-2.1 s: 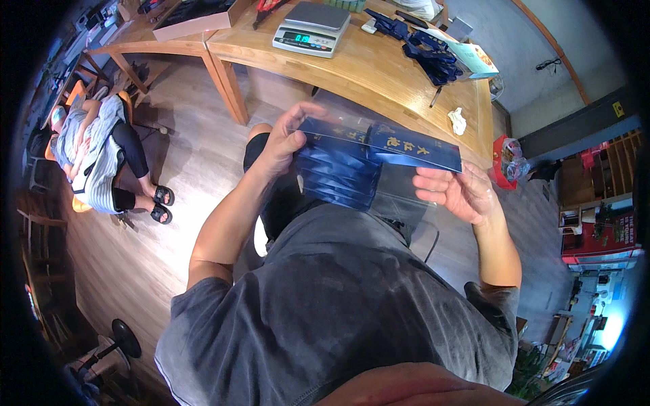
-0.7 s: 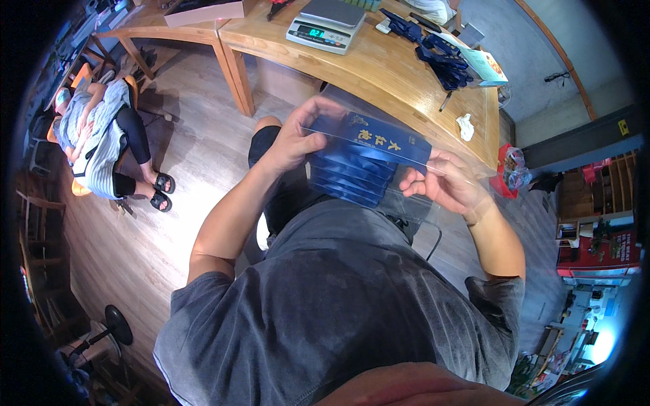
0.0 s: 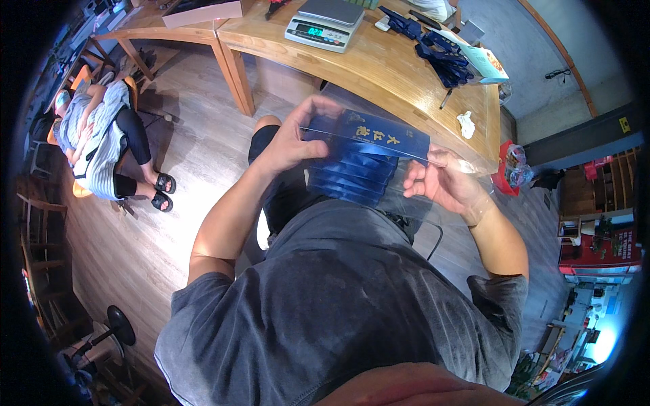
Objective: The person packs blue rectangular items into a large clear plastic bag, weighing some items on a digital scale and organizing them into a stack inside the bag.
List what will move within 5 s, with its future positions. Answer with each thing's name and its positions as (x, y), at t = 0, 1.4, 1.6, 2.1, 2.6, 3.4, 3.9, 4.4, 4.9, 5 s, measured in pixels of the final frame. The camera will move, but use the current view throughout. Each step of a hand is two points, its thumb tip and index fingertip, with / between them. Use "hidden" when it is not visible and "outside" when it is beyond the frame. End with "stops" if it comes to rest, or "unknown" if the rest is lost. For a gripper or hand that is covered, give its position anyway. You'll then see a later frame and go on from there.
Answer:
clear plastic bag with blue packets: (391, 167) (388, 165) (388, 164) (391, 164) (391, 165) (367, 141) (357, 135) (358, 126) (370, 136) (376, 138)
blue tea packet: (382, 136) (368, 134) (363, 134) (360, 136) (358, 136) (312, 111) (307, 113) (315, 108) (323, 106) (328, 105)
blue tea packet: hidden hidden hidden hidden hidden hidden hidden (454, 59) (517, 135) (516, 157)
left hand: (331, 152)/(339, 108) (347, 159)/(346, 110) (349, 161)/(345, 109) (348, 161)/(344, 111) (345, 160)/(340, 114) (280, 112)/(294, 106) (277, 111)/(296, 112) (292, 114)/(300, 105) (292, 113)/(305, 98) (287, 109)/(306, 98)
right hand: (429, 155)/(415, 157) (415, 150)/(412, 165) (406, 148)/(412, 166) (407, 146)/(409, 172) (406, 152)/(407, 179) (464, 86)/(471, 72) (439, 68)/(453, 54) (457, 54)/(461, 49) (525, 143)/(526, 139) (526, 166)/(528, 159)

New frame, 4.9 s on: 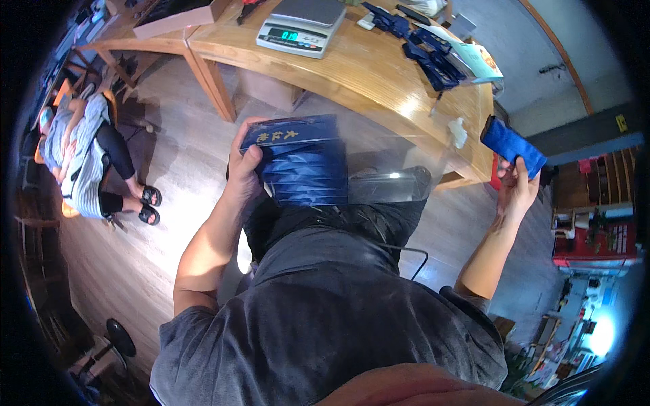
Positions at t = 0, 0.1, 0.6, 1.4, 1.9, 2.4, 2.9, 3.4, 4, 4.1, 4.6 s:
clear plastic bag with blue packets: (345, 162) (352, 164) (349, 165) (346, 194) (340, 194) (341, 192) (342, 194) (344, 197) (340, 201) (341, 199) (345, 203)
blue tea packet: (290, 132) (296, 129) (291, 128) (299, 141) (287, 139) (286, 141) (290, 140) (291, 140) (289, 143) (291, 142) (297, 145)
blue tea packet: (513, 146) (511, 173) (486, 193) (448, 246) (435, 249) (433, 237) (437, 240) (444, 248) (442, 253) (438, 257) (439, 259)
left hand: (253, 148)/(272, 121) (247, 143)/(272, 120) (237, 126)/(280, 121) (234, 130)/(285, 124) (235, 119)/(281, 126) (237, 119)/(278, 127) (239, 118)/(279, 124) (239, 119)/(281, 124) (240, 121)/(281, 125) (242, 121)/(281, 126) (250, 125)/(286, 130)
right hand: (522, 156)/(523, 151) (522, 182)/(524, 174) (509, 189)/(510, 184) (458, 231)/(446, 217) (461, 228)/(440, 201) (453, 221)/(436, 197) (443, 247)/(423, 201) (458, 253)/(429, 202) (460, 253)/(425, 211) (455, 255)/(422, 211) (448, 255)/(425, 219)

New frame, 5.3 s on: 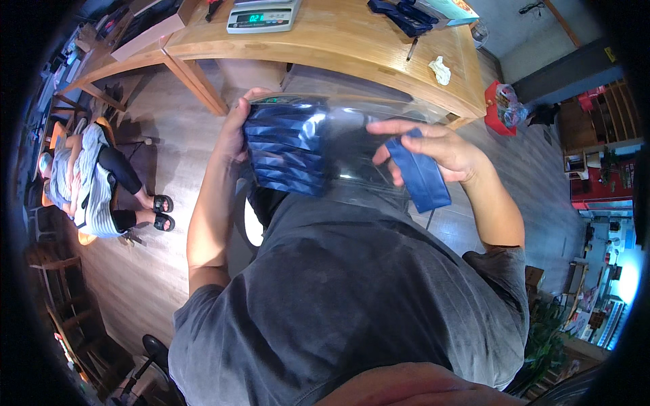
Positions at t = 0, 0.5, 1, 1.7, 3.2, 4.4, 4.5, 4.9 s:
clear plastic bag with blue packets: (335, 149) (337, 150) (342, 142) (356, 138) (352, 130) (351, 124) stops
blue tea packet: (286, 104) (296, 108) (291, 102) (301, 105) (280, 110) hidden hidden hidden
blue tea packet: (418, 171) (378, 171) (398, 134) (405, 114) (351, 104) (316, 96) (313, 97) (308, 96)
left hand: (239, 97)/(274, 96) (247, 100)/(279, 96) (240, 104)/(275, 92) (264, 105)/(288, 93) (279, 143)/(283, 90) (279, 125)/(281, 85) (281, 128)/(281, 85) (275, 119)/(279, 86)
right hand: (407, 139)/(374, 130) (382, 200)/(363, 161) (409, 152)/(409, 116) (422, 137)/(424, 104) (415, 130)/(399, 117) (405, 128)/(369, 119) stops

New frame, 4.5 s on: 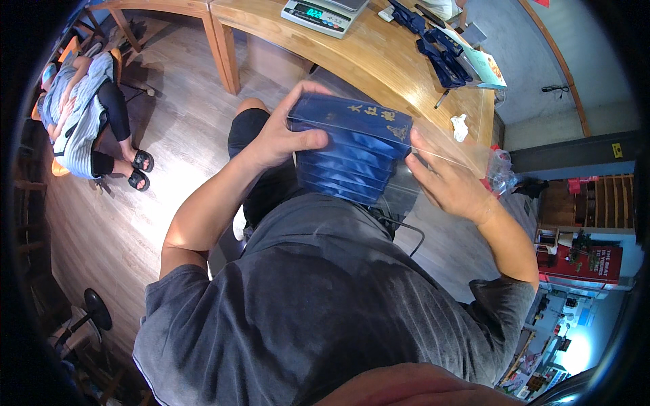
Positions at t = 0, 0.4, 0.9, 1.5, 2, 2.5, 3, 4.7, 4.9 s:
clear plastic bag with blue packets: (388, 157) (386, 157) (379, 172) (372, 177) (391, 185) (386, 181) (395, 171) (390, 161) (391, 158)
blue tea packet: (355, 117) (350, 113) (346, 122) (344, 125) (374, 126) (370, 121) (377, 114) (359, 100) (359, 98)
left hand: (328, 140)/(330, 93) (324, 129)/(327, 93) (319, 108)/(331, 104) (320, 105)/(338, 120) (339, 126)/(353, 149) (333, 120)/(343, 133) (336, 124)/(343, 115) (324, 122)/(333, 104) (324, 117)/(334, 103)
right hand: (425, 174)/(401, 156) (425, 175)/(399, 156) (408, 182)/(382, 168) (399, 194)/(373, 182) (397, 212)/(382, 204) (385, 220)/(379, 214) (405, 183)/(407, 174) (419, 171)/(408, 135) (419, 170)/(408, 138)

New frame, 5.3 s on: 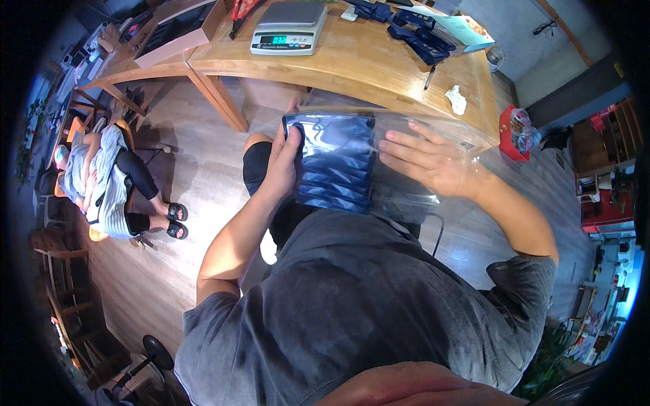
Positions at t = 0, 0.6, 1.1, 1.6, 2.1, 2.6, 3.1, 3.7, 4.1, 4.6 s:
clear plastic bag with blue packets: (376, 162) (371, 157) (345, 129) (334, 116) (350, 61) (369, 50) (371, 46) (374, 53) stops
blue tea packet: (328, 120) (325, 112) (285, 100) (254, 102) (293, 38) (329, 26) (345, 12) hidden hidden hidden
blue tea packet: hidden hidden hidden (425, 48) (424, 51) (453, 62) (462, 90) (447, 104) (412, 113) (417, 101)
left hand: (294, 124)/(294, 101) (283, 110)/(304, 101) (264, 112)/(291, 110) (242, 118)/(260, 111) (284, 55)/(273, 44) (324, 45)/(312, 23) (320, 28)/(336, 6) (330, 28)/(361, 12) (338, 39)/(353, 8) (347, 39)/(362, 6)
right hand: (415, 168)/(387, 157) (406, 185)/(381, 163) (426, 146)/(405, 114) (436, 74)/(443, 53) (426, 61)/(439, 47) (461, 68)/(468, 65) (467, 82)/(467, 80) (445, 94)/(448, 75) (413, 125)/(410, 93) (418, 112)/(409, 84)

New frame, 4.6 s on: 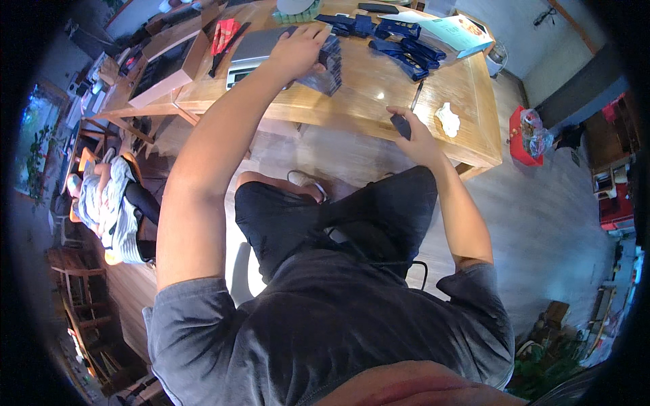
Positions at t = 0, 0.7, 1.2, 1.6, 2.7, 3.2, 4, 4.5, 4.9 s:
blue tea packet: (401, 126) (401, 127) (410, 129) (416, 133) (410, 114) (384, 107) (387, 108) (374, 96) (364, 94)
left hand: (319, 66)/(329, 26) (331, 71)/(332, 27) (379, 98)/(411, 93) (401, 106)/(411, 97) (390, 101)/(400, 99) (337, 67)/(361, 37) (313, 69)/(333, 34) stops
right hand: (403, 139)/(391, 108) (408, 137)/(388, 109) (406, 131)/(390, 113) (413, 130)/(397, 108) (401, 88)/(395, 80) (389, 104)/(382, 99) (406, 128)/(405, 104) (402, 100)/(398, 98) (414, 94)/(390, 96)

